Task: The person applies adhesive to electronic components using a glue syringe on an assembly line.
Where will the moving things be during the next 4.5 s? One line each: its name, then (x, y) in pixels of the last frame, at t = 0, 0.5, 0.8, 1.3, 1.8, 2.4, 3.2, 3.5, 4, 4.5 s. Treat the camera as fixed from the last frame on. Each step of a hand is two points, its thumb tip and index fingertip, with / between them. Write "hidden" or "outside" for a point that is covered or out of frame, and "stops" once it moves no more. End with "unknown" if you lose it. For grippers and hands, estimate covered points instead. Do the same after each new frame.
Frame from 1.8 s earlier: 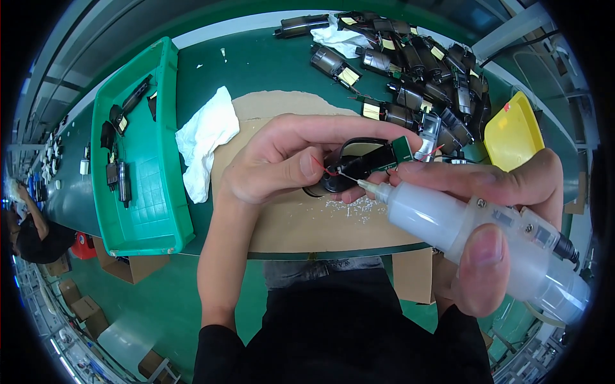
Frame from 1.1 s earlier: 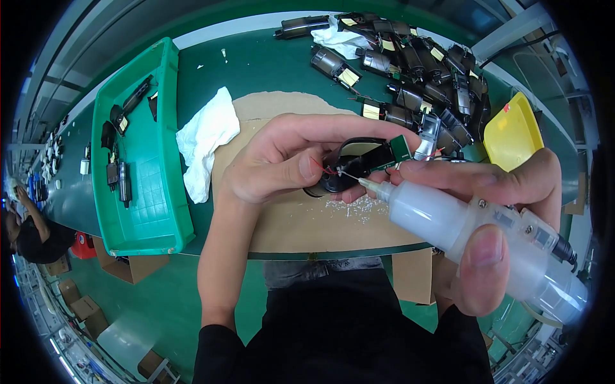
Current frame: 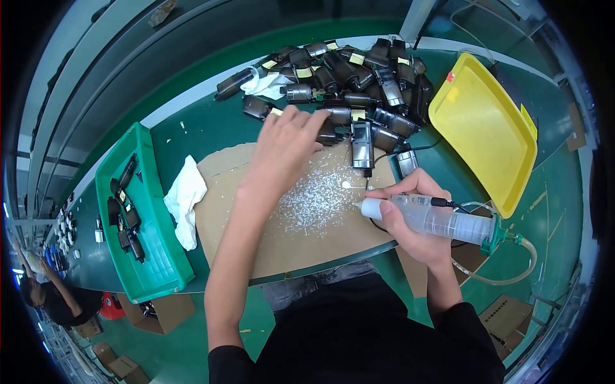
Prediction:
glue syringe: (432, 220) (416, 211) (404, 205) (394, 206) (339, 227) (343, 231) (349, 247) stops
dark plastic component with circuit board: (323, 136) (213, 118) (200, 114) (224, 151) (244, 188) (252, 189) (254, 199) stops
left hand: (314, 143)/(321, 111) (179, 129)/(209, 110) (194, 127)/(214, 119) (213, 136)/(261, 118) (226, 193)/(288, 153) (235, 208)/(290, 159) (247, 233)/(285, 166) (248, 234)/(284, 168) (249, 236)/(288, 175) (248, 241)/(286, 173)
right hand: (382, 204)/(391, 197) (370, 197)/(381, 183) (367, 189)/(375, 177) (371, 183)/(382, 158) (293, 204)/(348, 168) (287, 214)/(343, 173) (301, 246)/(332, 192) (297, 247)/(339, 193) (306, 234)/(323, 198) (299, 243)/(346, 192)

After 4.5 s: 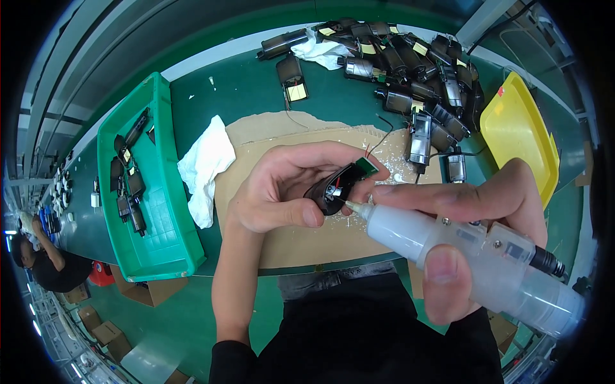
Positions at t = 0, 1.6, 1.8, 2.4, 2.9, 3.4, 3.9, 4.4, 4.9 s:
glue syringe: (471, 262) (506, 198) (509, 204) (475, 219) (470, 231) (463, 253) (464, 246) stops
dark plastic component with circuit board: (336, 188) (143, 186) stops
dark plastic component with circuit board: (292, 78) (308, 115) (327, 140) (337, 166) (344, 172) (352, 175) (351, 178) stops
left hand: (313, 239)/(364, 158) (270, 74)/(325, 74) (283, 92)/(363, 103) (297, 148)/(367, 145) (324, 178)/(361, 161) (317, 203)/(365, 166) (322, 199)/(366, 158) (319, 204)/(371, 152) (328, 201)/(372, 154)
right hand: (416, 254)/(461, 197) (480, 170)/(474, 159) (515, 170)/(489, 136) (471, 190)/(466, 157) (447, 216)/(469, 165) (413, 254)/(458, 193) (426, 250)/(464, 186) (433, 246)/(465, 183) (444, 249)/(472, 185)

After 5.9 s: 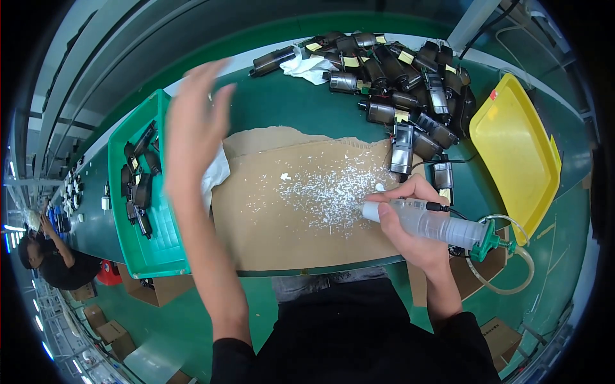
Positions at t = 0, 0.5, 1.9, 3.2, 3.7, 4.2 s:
glue syringe: (430, 224) (441, 231) (391, 267) (395, 282) (389, 287) (395, 298)
dark plastic component with circuit board: (273, 60) (238, 67) (304, 203) (305, 213) (304, 216) (300, 217)
left hand: (224, 89)/(219, 62) (238, 63)/(243, 49) (274, 237)/(329, 168) (279, 252)/(336, 188) (279, 256)/(334, 191) (267, 256)/(329, 190)
right hand: (380, 210)/(388, 202) (389, 214)/(401, 203) (348, 262)/(386, 206) (356, 281)/(393, 230) (345, 288)/(389, 232) (347, 292)/(394, 236)

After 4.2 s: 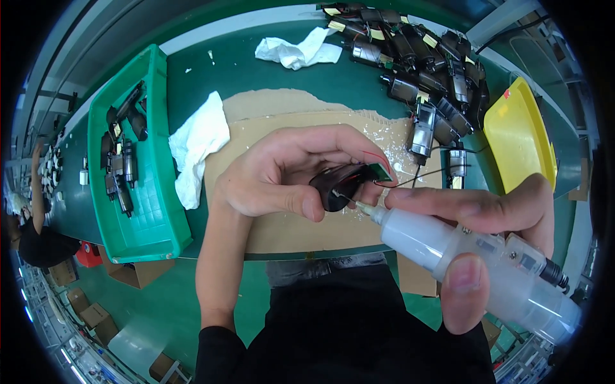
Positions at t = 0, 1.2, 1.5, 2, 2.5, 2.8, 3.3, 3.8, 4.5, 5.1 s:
glue syringe: (478, 269) (428, 197) (430, 213) (415, 230) (412, 232) (418, 226) (519, 144) (459, 127) (439, 136) (445, 142)
dark plastic component with circuit board: (367, 54) (367, 54) (367, 54) (359, 45) (332, 49) (289, 50) (313, 56) (304, 95) (308, 95) (325, 98)
left hand: (307, 229)/(376, 155) (131, 163)/(110, 139) (299, 137)/(315, 107) (360, 66)/(372, 50) (312, 69)/(324, 36) (301, 71)/(283, 37) (305, 47)/(324, 29) (275, 79)/(342, 58) (279, 112)/(345, 69) (298, 122)/(355, 77)
right hand: (423, 268)/(472, 204) (392, 179)/(397, 170) (385, 201)/(400, 180) (372, 208)/(393, 190) (373, 207)/(392, 190) (378, 207)/(395, 189) (506, 108)/(479, 85) (453, 69)/(449, 76) (415, 93)/(430, 86) (422, 104)/(434, 94)

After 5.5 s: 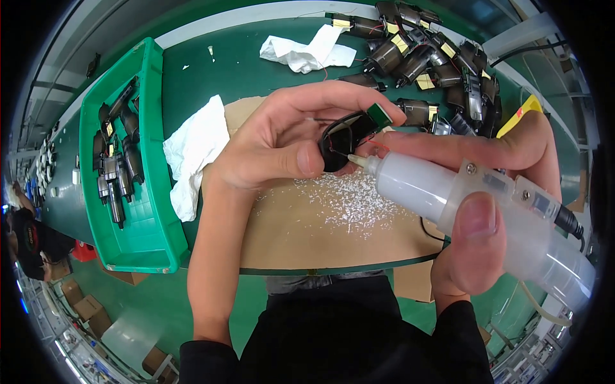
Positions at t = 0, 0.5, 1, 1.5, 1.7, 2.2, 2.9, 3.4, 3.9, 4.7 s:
glue syringe: (485, 221) (481, 224) (475, 227) (489, 211) (530, 218) (438, 190) (372, 225) (390, 220) (427, 198) (554, 193)
dark plastic component with circuit board: (346, 136) (352, 147) (350, 154) (329, 122) (294, 100) hidden hidden hidden hidden hidden
dark plastic component with circuit board: hidden hidden hidden hidden hidden hidden (469, 29) outside (231, 15) (323, 75)
left hand: (305, 176)/(378, 102) (304, 192)/(374, 117) (302, 197)/(371, 111) (305, 169)/(370, 88) (305, 107)/(347, 57) (136, 161)/(99, 129) (462, 26)/(464, 13) outside (207, 23)/(228, 19) (299, 65)/(349, 43)
right hand: (483, 211)/(473, 148) (477, 183)/(449, 132) (461, 228)/(435, 140) (489, 192)/(481, 141) (536, 186)/(509, 137) (382, 191)/(385, 176) (345, 217)/(356, 195) (357, 211)/(364, 190) (381, 201)/(384, 185) (586, 192)/(558, 100)

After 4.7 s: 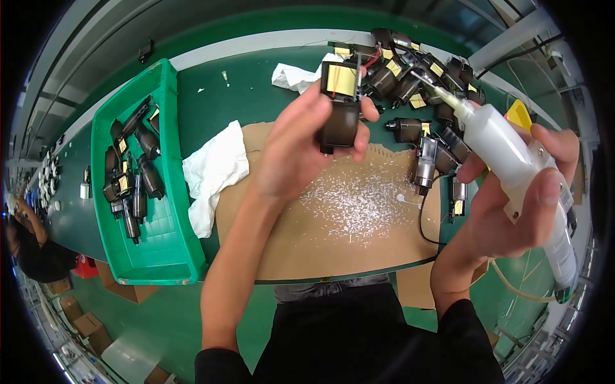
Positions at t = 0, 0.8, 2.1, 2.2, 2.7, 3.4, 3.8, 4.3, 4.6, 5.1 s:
glue syringe: (527, 182) (480, 203) (458, 242) (456, 237) (456, 235) (457, 246) (460, 240) (440, 227) (416, 214) (412, 215)
dark plastic component with circuit board: (339, 104) (344, 148) (350, 168) (348, 171) (350, 177) (347, 182) (348, 178) (170, 140) hidden hidden
left hand: (323, 96)/(359, 75) (311, 137)/(376, 118) (325, 207)/(373, 141) (321, 217)/(376, 145) (334, 202)/(360, 156) (314, 231)/(382, 162) (314, 228)/(383, 157) (204, 144)/(168, 93) (159, 36)/(152, 18) (248, 17)/(234, 12)
right hand: (551, 176)/(527, 111) (480, 187)/(478, 149) (428, 200)/(381, 201) (446, 184)/(379, 202) (455, 142)/(374, 189) (443, 235)/(399, 188) (428, 262)/(465, 198) (405, 219)/(415, 189) (369, 215)/(377, 196) (368, 216)/(376, 201)

